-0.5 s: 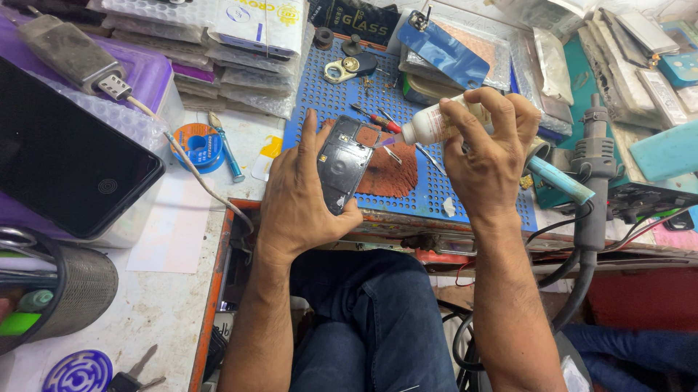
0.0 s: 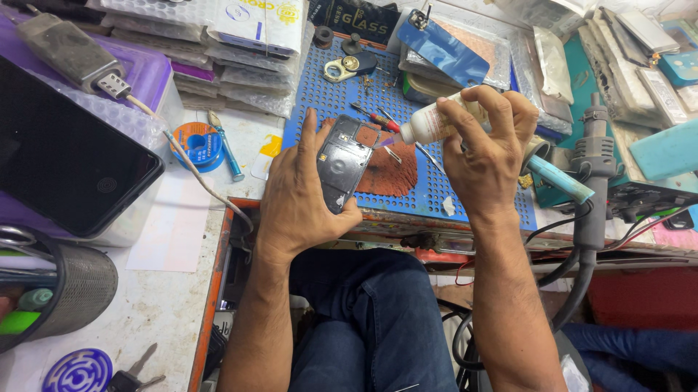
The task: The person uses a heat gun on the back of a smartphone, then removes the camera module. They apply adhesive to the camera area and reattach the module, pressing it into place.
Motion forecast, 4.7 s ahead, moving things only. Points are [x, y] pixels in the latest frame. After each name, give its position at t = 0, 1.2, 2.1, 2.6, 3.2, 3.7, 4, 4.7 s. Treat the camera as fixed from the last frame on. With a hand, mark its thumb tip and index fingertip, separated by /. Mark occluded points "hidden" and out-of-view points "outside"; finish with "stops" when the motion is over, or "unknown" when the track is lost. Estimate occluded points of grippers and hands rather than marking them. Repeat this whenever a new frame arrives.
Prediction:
black phone back panel: [345, 163] [343, 164] [345, 161] [347, 165] [356, 162] [359, 160] stops
white squeeze bottle with purple nozzle: [438, 123] [437, 124] [261, 245] [140, 336] stops
left hand: [347, 200]/[303, 108] [347, 202]/[304, 110] [350, 205]/[306, 111] [352, 203]/[310, 113] [348, 203]/[326, 113] [352, 200]/[329, 118] [352, 199]/[334, 120] [351, 199]/[338, 122]
right hand: [458, 134]/[440, 110] [455, 132]/[440, 113] [276, 288]/[280, 222] [180, 375]/[183, 296] [398, 159]/[402, 157] [395, 167]/[396, 163] [400, 174]/[399, 162] [398, 174]/[394, 162]

